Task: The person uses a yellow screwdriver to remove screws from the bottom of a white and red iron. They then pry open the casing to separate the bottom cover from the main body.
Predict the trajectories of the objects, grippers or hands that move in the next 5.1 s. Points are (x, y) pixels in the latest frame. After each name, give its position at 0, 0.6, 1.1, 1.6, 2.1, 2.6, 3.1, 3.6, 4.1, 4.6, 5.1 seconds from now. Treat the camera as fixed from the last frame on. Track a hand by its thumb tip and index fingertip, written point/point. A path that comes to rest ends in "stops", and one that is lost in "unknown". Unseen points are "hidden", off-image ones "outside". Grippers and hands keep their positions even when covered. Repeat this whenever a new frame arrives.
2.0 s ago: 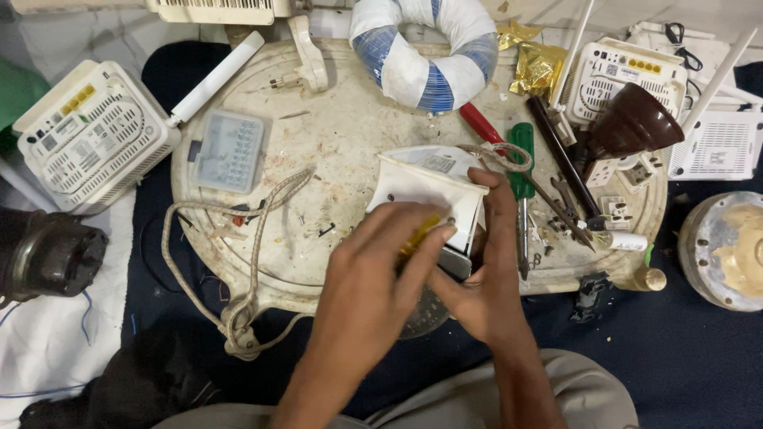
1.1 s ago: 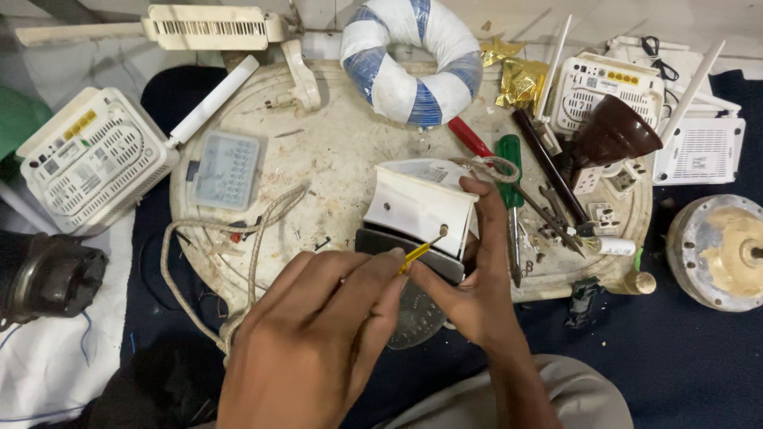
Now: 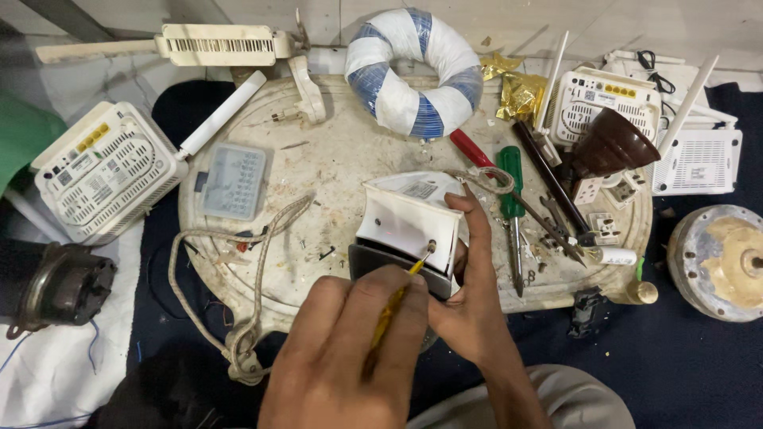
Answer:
white and red iron: (408, 238) (403, 235) (417, 234) (426, 237) (416, 249) (410, 248) (405, 248) (405, 243) (405, 246) (408, 246) (399, 231)
yellow screwdriver: (391, 305) (407, 315) (407, 283) (395, 281) (404, 288) (407, 277) (396, 282) (400, 268) (394, 273) (385, 249) (404, 250)
small dark screw: (430, 245) (430, 245) (430, 245) (430, 245) (430, 245) (430, 245) (430, 245) (411, 253) (415, 253) (412, 257) hidden
left hand: (390, 338)/(409, 282) (432, 307)/(420, 276) (423, 295)/(413, 250) (399, 304)/(391, 266) (399, 316)/(390, 281) (395, 324)/(384, 270) (394, 302)/(371, 262) (385, 325)/(386, 280) (379, 304)/(376, 274) (408, 275)/(381, 253) (411, 266)/(390, 252)
right hand: (399, 281)/(454, 197) (410, 288)/(443, 205) (411, 286)/(461, 199) (413, 275)/(472, 193) (410, 285)/(464, 197) (406, 284)/(456, 197) (407, 287)/(451, 195) (398, 283)/(448, 197) (398, 284)/(454, 197) (395, 287)/(442, 203) (397, 295)/(437, 208)

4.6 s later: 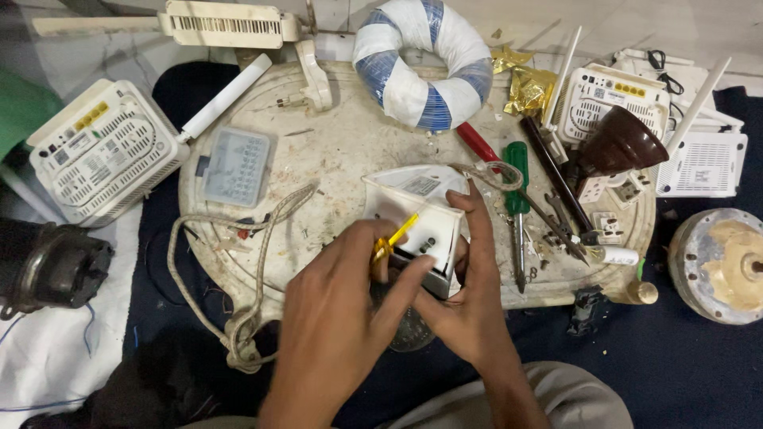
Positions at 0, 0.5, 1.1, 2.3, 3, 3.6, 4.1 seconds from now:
white and red iron: (416, 236) (408, 220) (402, 221) (443, 252) (445, 251) (438, 256) (436, 252)
yellow screwdriver: (395, 238) (414, 239) (406, 254) (346, 234) (303, 232) (350, 221) (353, 225)
left hand: (418, 265)/(390, 242) (420, 256)/(399, 241) (413, 272)/(385, 255) (360, 243)/(349, 231) (310, 244)/(298, 242) (388, 232)/(385, 217) (411, 273)/(396, 205)
right hand: (401, 277)/(453, 194) (402, 286)/(448, 198) (383, 295)/(426, 209) (432, 263)/(499, 185) (432, 259)/(499, 185) (426, 277)/(479, 196) (420, 264)/(480, 184)

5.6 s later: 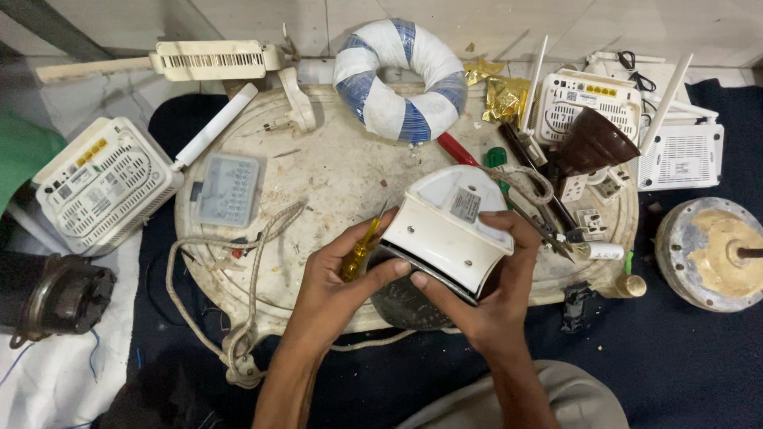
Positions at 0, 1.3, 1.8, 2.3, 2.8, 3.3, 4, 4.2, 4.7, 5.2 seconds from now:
white and red iron: (445, 247) (440, 234) (420, 222) (421, 225) (440, 228) (437, 232) (449, 235) (447, 229) (455, 223) (401, 215)
yellow screwdriver: (364, 245) (358, 243) (333, 233) (336, 228) (353, 231) (344, 229) (359, 234) (355, 231) (378, 245) (340, 230)
left hand: (405, 270)/(394, 215) (394, 264)/(381, 209) (379, 256)/(364, 208) (382, 259)/(366, 210) (398, 258)/(384, 212) (390, 253)/(382, 217) (403, 252)/(394, 214) (400, 248)/(389, 212) (446, 286)/(376, 206) (420, 266)/(339, 207)
right hand: (420, 278)/(487, 218) (397, 289)/(486, 223) (409, 315)/(458, 217) (403, 284)/(457, 222) (400, 270)/(484, 224) (401, 273)/(483, 231) (405, 268)/(494, 231) (408, 263)/(494, 227) (401, 263)/(495, 223) (371, 305)/(467, 218)

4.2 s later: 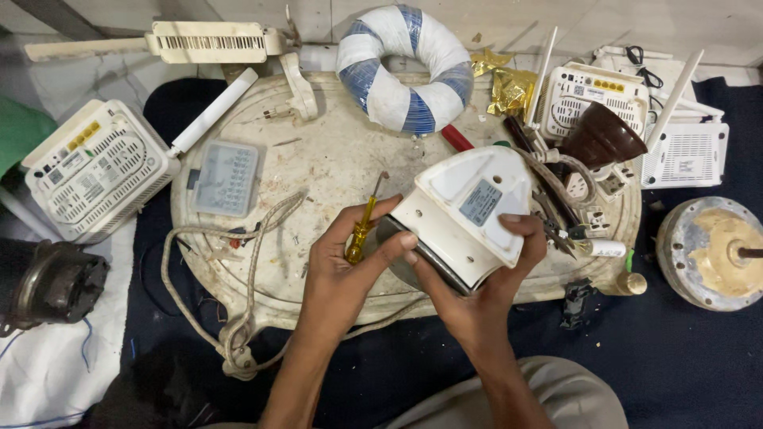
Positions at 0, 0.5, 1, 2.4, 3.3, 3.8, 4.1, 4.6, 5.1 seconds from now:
white and red iron: (459, 222) (468, 216) (412, 207) (385, 240) (399, 227) (403, 224) (406, 221) (417, 222) (408, 228)
yellow screwdriver: (364, 223) (389, 238) (349, 222) (312, 215) (341, 229) (346, 227) (342, 223) (373, 266) (277, 220)
braided power cord: (243, 307) (243, 307) (243, 307) (243, 307) (243, 307) (243, 307) (243, 307) (389, 288) (299, 240)
left hand: (410, 241)/(398, 204) (459, 281)/(387, 197) (430, 260)/(348, 198) (348, 221)/(334, 203) (377, 226)/(356, 226) (378, 228)/(363, 220) (377, 223)/(363, 212) (407, 299)/(385, 268) (305, 237)/(298, 229)
right hand: (416, 257)/(508, 221) (409, 256)/(510, 217) (378, 299)/(480, 211) (432, 248)/(402, 235) (438, 233)/(412, 232) (442, 232)/(421, 232) (439, 231)/(420, 232) (450, 230)/(428, 227) (431, 225)/(430, 233)

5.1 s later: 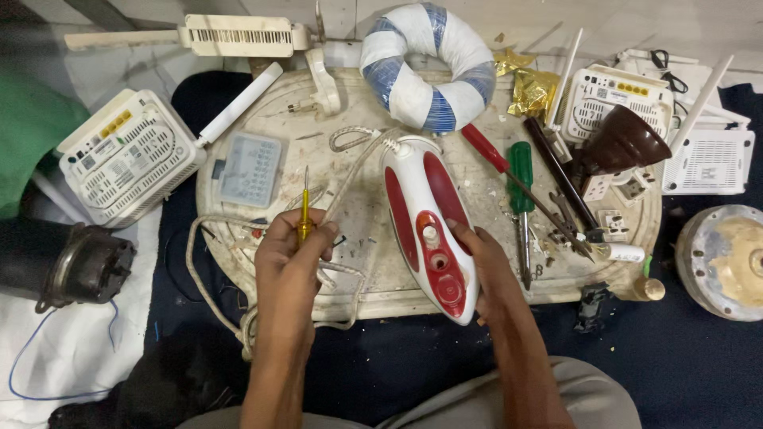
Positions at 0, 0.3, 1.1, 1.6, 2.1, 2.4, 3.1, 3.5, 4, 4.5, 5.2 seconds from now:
white and red iron: (429, 226) (427, 233) (430, 219) (467, 211) (455, 217) (457, 206) (467, 214) (448, 210) (436, 220) (457, 241) (465, 243)
yellow screwdriver: (304, 212) (326, 219) (325, 210) (284, 213) (333, 236) (359, 238) (402, 264) (383, 246) (354, 219) (369, 233) (381, 236)
braided power cord: (324, 232) (306, 222) (336, 211) (301, 217) (350, 234) (366, 251) (393, 309) (373, 335) (276, 300) stops
left hand: (331, 230)/(324, 222) (351, 227)/(345, 224) (355, 211)/(352, 207) (316, 212)/(311, 211) (375, 239)/(344, 236) (392, 236)/(377, 247) (427, 288)/(413, 289) (374, 274)/(330, 285) (375, 218)/(366, 207) (415, 261)/(399, 238) (429, 269)/(410, 249)
right hand: (453, 224)/(450, 232) (465, 216)/(470, 208) (448, 248)/(468, 207) (495, 250)/(486, 217) (491, 244)/(463, 228) (484, 235)/(469, 212) (501, 229)/(541, 204) (488, 239)/(530, 206) (465, 261)/(510, 229) (490, 240)/(512, 194) (497, 242)/(514, 197)

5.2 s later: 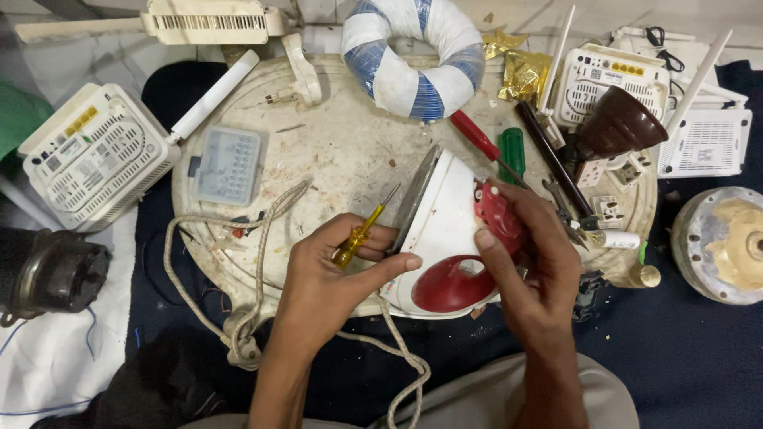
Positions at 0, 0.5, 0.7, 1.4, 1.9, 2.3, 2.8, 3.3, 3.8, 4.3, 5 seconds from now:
white and red iron: (451, 236) (469, 240) (467, 244) (474, 241) (480, 211) (454, 196) (443, 214) (432, 205) (431, 196) (427, 215) (417, 227)
yellow screwdriver: (362, 231) (399, 241) (399, 240) (401, 244) (396, 226) (393, 225) (405, 227) (415, 234) (421, 237) (400, 213) (374, 214)
left hand: (413, 264)/(393, 244) (442, 283)/(418, 248) (447, 283)/(423, 244) (429, 281)/(415, 241) (418, 238)/(402, 225) (404, 233)/(398, 223) (422, 239)/(408, 217) (430, 242)/(417, 219) (429, 248)/(425, 217) (404, 226)/(399, 202) (394, 219)/(396, 201)
right hand: (484, 235)/(501, 187) (531, 233)/(532, 184) (510, 243)/(532, 183) (463, 259)/(539, 194) (427, 262)/(519, 216) (434, 255)/(477, 206) (472, 258)/(486, 214) (494, 266)/(487, 215) (488, 273)/(494, 211) (466, 255)/(477, 213) (455, 252)/(464, 216)

